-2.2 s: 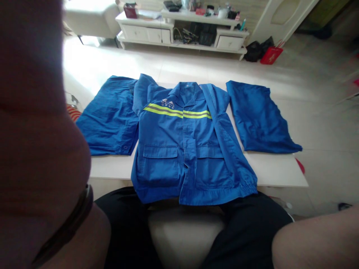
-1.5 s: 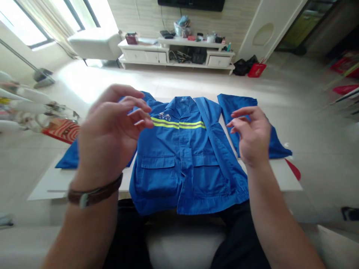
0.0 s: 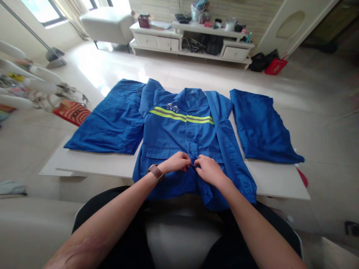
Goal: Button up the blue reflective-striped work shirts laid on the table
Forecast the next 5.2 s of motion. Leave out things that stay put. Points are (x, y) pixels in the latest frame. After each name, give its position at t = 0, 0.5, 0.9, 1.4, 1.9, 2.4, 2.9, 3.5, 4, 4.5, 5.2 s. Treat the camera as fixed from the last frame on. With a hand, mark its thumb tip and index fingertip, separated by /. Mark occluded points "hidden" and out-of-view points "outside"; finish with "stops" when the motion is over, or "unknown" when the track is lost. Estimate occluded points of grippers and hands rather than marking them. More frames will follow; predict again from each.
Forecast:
left hand: (190, 165)/(191, 166) (191, 163)/(194, 162) (189, 162)/(193, 163) (191, 163)/(195, 161) (191, 164)/(193, 164) (191, 164)/(193, 161) (189, 163)/(193, 163) (186, 170)/(191, 171) (183, 174)/(187, 174) (180, 182)/(184, 180) (190, 160)/(189, 163)
right hand: (197, 167)/(195, 170) (199, 161)/(198, 163) (196, 162)/(196, 161) (199, 160)/(196, 162) (197, 160)/(195, 157) (199, 160)/(193, 158) (198, 160)/(193, 158) (200, 157)/(193, 151) (195, 169)/(187, 161) (191, 168)/(200, 178) (192, 172)/(199, 172)

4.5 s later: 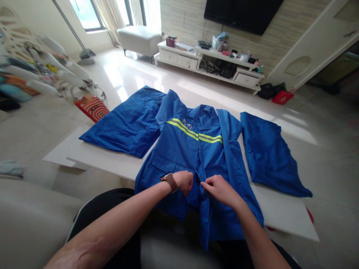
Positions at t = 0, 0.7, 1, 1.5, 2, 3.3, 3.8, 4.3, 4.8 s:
left hand: (185, 195)/(189, 193) (198, 174)/(197, 177) (200, 171)/(199, 175) (201, 172)/(199, 166) (197, 168)/(200, 167) (196, 166)/(202, 163) (197, 167)/(198, 160) (191, 178)/(193, 162) (185, 187)/(191, 171)
right hand: (200, 183)/(207, 194) (200, 186)/(207, 188) (201, 177)/(202, 174) (205, 170)/(202, 164) (204, 168)/(204, 167) (204, 164)/(202, 162) (203, 161)/(202, 159) (214, 195)/(216, 171) (221, 199)/(218, 185)

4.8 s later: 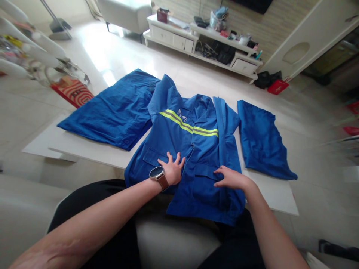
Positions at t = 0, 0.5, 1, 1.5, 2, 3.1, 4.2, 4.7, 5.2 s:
blue work shirt with reflective stripes: (191, 152) (191, 151) (191, 152) (192, 150) (192, 150) (195, 154) (198, 155) (199, 153) (201, 153)
left hand: (181, 175)/(187, 159) (184, 158)/(187, 153) (181, 184)/(196, 157) (181, 188)/(196, 158) (191, 185)/(199, 162) (188, 178)/(193, 163) (149, 136)/(149, 129) (145, 128)/(140, 121) unknown
right hand: (216, 185)/(213, 172) (218, 161)/(220, 155) (219, 186)/(218, 158) (210, 219)/(208, 212) (199, 171)/(196, 170) (202, 164)/(200, 166) (212, 172)/(205, 168) stops

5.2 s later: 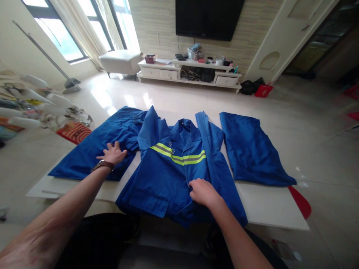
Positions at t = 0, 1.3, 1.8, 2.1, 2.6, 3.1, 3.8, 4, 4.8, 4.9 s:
right hand: (195, 191)/(191, 190) (197, 183)/(193, 181) (194, 178)/(190, 175) (194, 175)/(189, 174) (190, 173)/(189, 171) (191, 170)/(188, 169) (190, 172)/(189, 173) stops

